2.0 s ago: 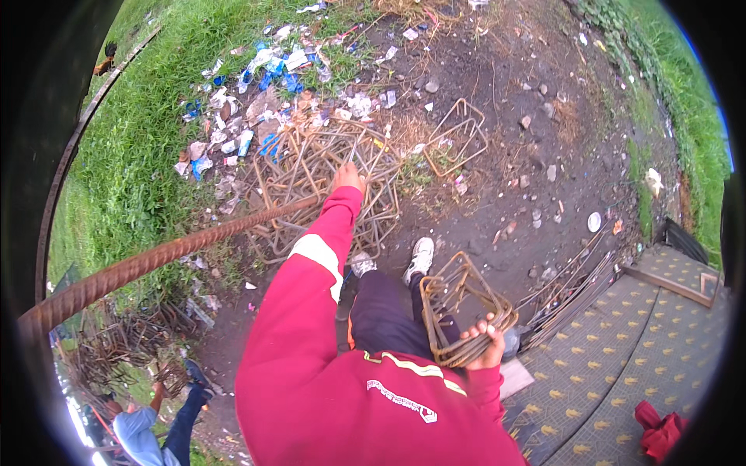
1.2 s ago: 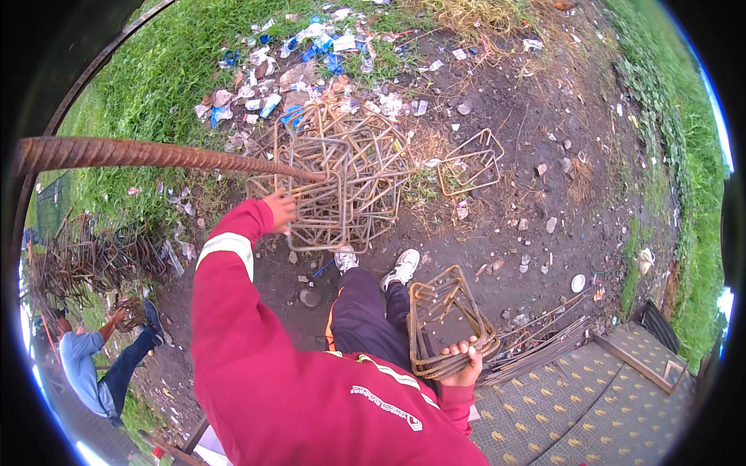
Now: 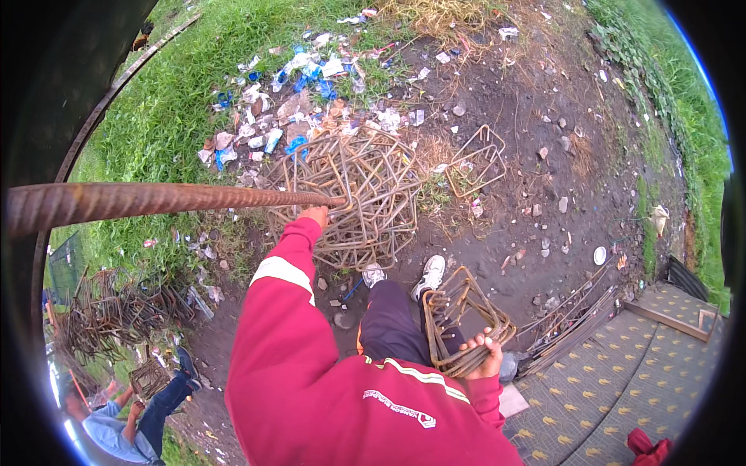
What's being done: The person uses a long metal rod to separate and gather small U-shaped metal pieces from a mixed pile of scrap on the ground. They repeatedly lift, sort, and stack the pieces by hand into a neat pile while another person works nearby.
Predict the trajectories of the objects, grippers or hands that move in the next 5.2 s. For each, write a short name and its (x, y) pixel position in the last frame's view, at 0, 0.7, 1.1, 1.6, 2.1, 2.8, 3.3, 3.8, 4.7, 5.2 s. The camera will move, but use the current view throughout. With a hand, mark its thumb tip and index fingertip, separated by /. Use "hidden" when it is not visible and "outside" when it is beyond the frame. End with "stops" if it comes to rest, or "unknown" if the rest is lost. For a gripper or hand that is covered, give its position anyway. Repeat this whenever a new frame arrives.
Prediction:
stack of rusty rebar stirrups: (466, 323) (469, 322) (468, 309) (467, 302) (487, 298) (526, 308) (532, 296) (563, 304) (543, 303) (545, 315)
rusty square rebar stirrup: (347, 219) (294, 220) hidden (112, 443) (307, 376) (515, 275) (524, 286) (554, 282) (531, 295) (529, 299)
left hand: (332, 216)/(324, 213) (292, 219)/(269, 217) unknown
right hand: (489, 340)/(488, 331) (493, 324)/(494, 312) (512, 292)/(498, 275) (520, 274)/(496, 261) (541, 272)/(508, 268) (563, 286)/(516, 273) (566, 276)/(531, 260) (603, 281)/(578, 251) (584, 294)/(546, 276) (583, 319)/(550, 300)

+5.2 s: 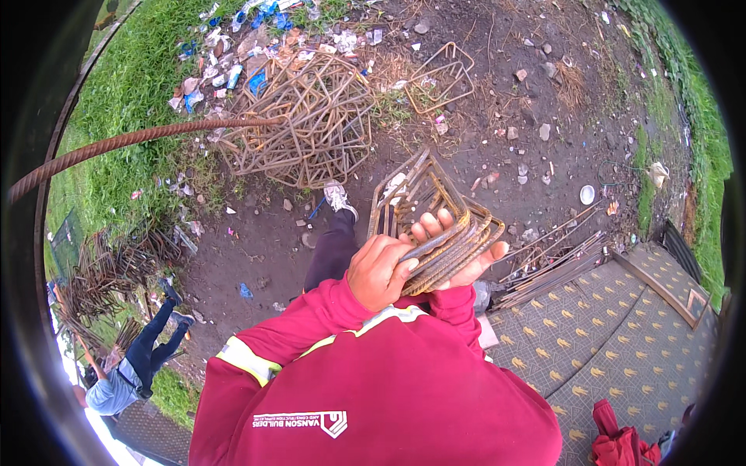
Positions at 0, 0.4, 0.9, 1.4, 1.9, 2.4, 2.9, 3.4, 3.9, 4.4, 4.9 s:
stack of rusty rebar stirrups: (445, 233) (451, 238) (451, 242) (439, 228) (425, 210) (405, 211) (415, 222) (404, 223) (413, 212) (422, 212) (457, 222)
rusty square rebar stirrup: hidden hidden hidden hidden hidden (307, 126) (253, 145) (134, 181) hidden hidden (451, 172)
left hand: (414, 262)/(412, 252) (421, 275)/(414, 260) (409, 261)/(407, 247) (435, 279)/(407, 249) (401, 259)/(393, 230) (310, 140)/(299, 144) (268, 146)/(270, 155) (114, 225)/(136, 225) unknown
right hand: (509, 248)/(446, 214) (513, 256)/(473, 246) (516, 252)/(451, 214) (514, 245)/(460, 198) (497, 235)/(448, 210) (454, 237)/(435, 218) (469, 250)/(456, 229) (465, 229)/(446, 204) (473, 202)/(449, 180) (479, 201)/(446, 178) (493, 214)/(457, 177)

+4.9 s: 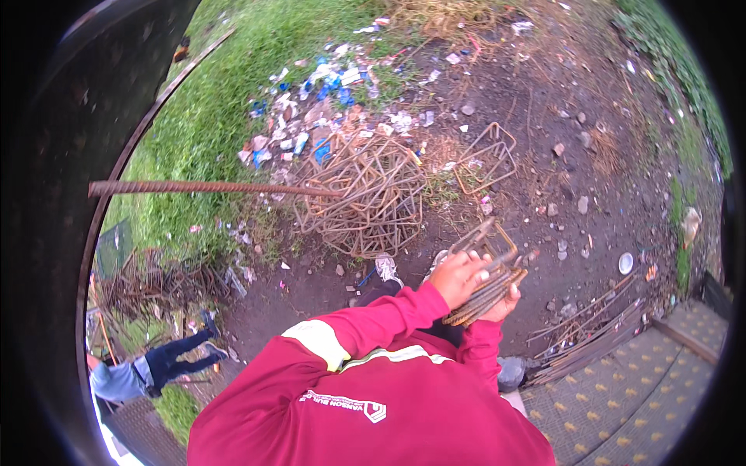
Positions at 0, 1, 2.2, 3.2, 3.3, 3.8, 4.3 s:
stack of rusty rebar stirrups: (484, 294) (482, 291) (485, 255) (518, 214) (524, 215) (550, 231) (558, 248)
rusty square rebar stirrup: (480, 250) (434, 226) hidden hidden hidden hidden hidden
rusty square rebar stirrup: hidden hidden (342, 168) (36, 253) hidden (476, 60) (539, 227)
left hand: (480, 275)/(485, 262) (448, 267)/(451, 249) (386, 180)/(382, 188) (112, 279)/(124, 291) (74, 321)/(91, 325) (510, 86)/(487, 101) (551, 230)/(547, 228)
right hand: (515, 286)/(487, 255) (513, 286)/(480, 260) (529, 264)/(518, 256) (535, 175)/(521, 174) (540, 181)/(526, 180) (562, 194)/(543, 191) (577, 219)/(557, 213)

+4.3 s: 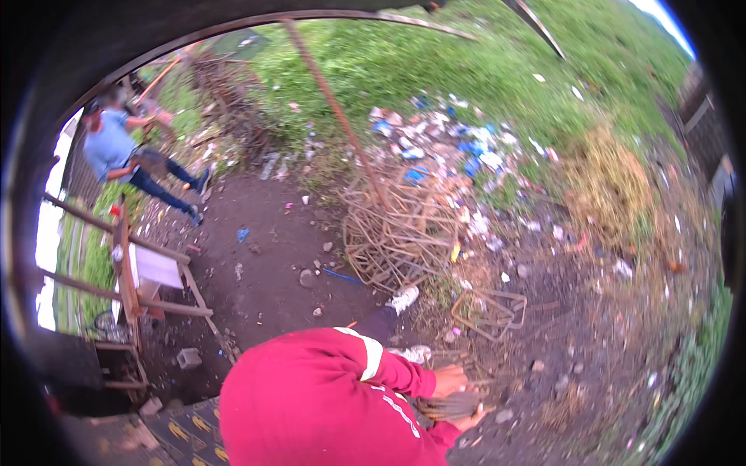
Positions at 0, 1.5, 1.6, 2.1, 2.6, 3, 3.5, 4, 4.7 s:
stack of rusty rebar stirrups: (449, 403) (435, 395) (440, 391) (443, 373) stops
rusty square rebar stirrup: hidden hidden hidden hidden hidden hidden hidden (434, 239) (427, 205)
left hand: (460, 390)/(460, 386) (370, 346)/(378, 341) (377, 345)/(384, 341) (379, 337)/(382, 335) (386, 343)/(386, 341) (394, 342)/(395, 342) (401, 287)/(403, 286) (342, 197)/(344, 198) (368, 195)/(371, 197)
right hand: (483, 406)/(478, 388) (437, 400)/(437, 398) (445, 393)/(446, 390) (465, 365)/(458, 370) (463, 369)/(454, 373) (488, 322)/(488, 324) (434, 328)/(432, 328) (475, 263)/(475, 260) (447, 227)/(457, 218)

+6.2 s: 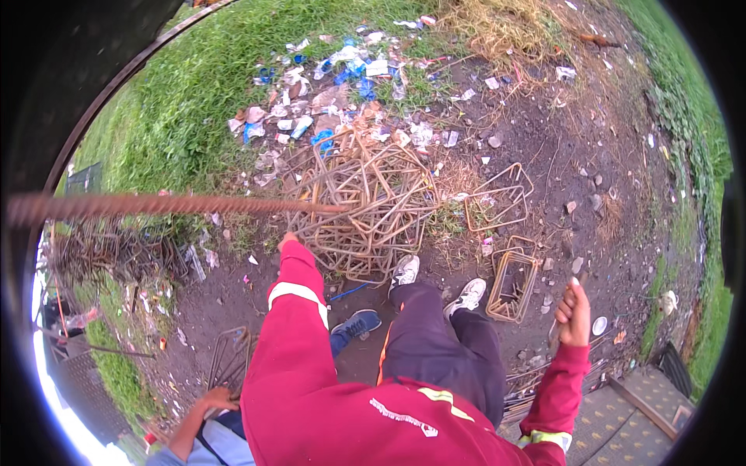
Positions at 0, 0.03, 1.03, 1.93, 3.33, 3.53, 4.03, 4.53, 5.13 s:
rusty square rebar stirrup: (564, 320) (558, 318) (538, 315) (489, 320) (585, 265) (575, 284) (556, 314) (581, 272) (607, 288)
rusty square rebar stirrup: (317, 216) (317, 213) (279, 223) (327, 188) (410, 200) (401, 180) (398, 176) (292, 182) hidden
left hand: (287, 229)/(295, 233) (284, 228)/(294, 232) (219, 245)/(233, 242) (261, 196)/(271, 193) (437, 237)/(431, 241) (418, 213)/(418, 218) (427, 169)/(421, 172) (246, 195)/(256, 208) unknown
right hand: (574, 280)/(573, 291) (580, 285)/(578, 295) (563, 286)/(553, 290) (516, 316)/(511, 322) (623, 264)/(615, 267) (589, 276)/(581, 277) (599, 318)/(594, 314) (618, 260)/(613, 258) (624, 257)/(626, 233)

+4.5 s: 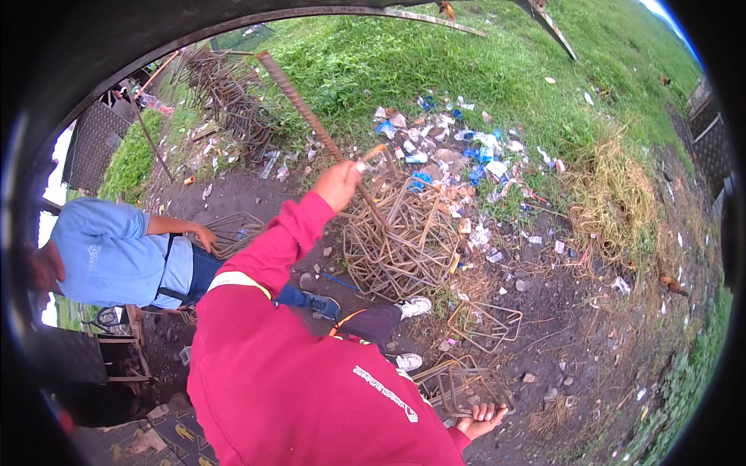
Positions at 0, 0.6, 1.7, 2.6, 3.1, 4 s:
rusty square rebar stirrup: (476, 394) (477, 409) (441, 380) (465, 397) (474, 417) (443, 430)
rusty square rebar stirrup: hidden hidden (410, 214) (347, 82) (360, 110) (460, 425)
left hand: (355, 166)/(352, 174) (97, 265)/(171, 179) (411, 255)/(408, 251) (274, 65)/(271, 51) unknown
right hand: (507, 412)/(504, 405) (506, 402)/(523, 389) (462, 410)/(464, 401) (499, 402)/(507, 375) (505, 423)/(513, 400) (478, 434)/(481, 411)

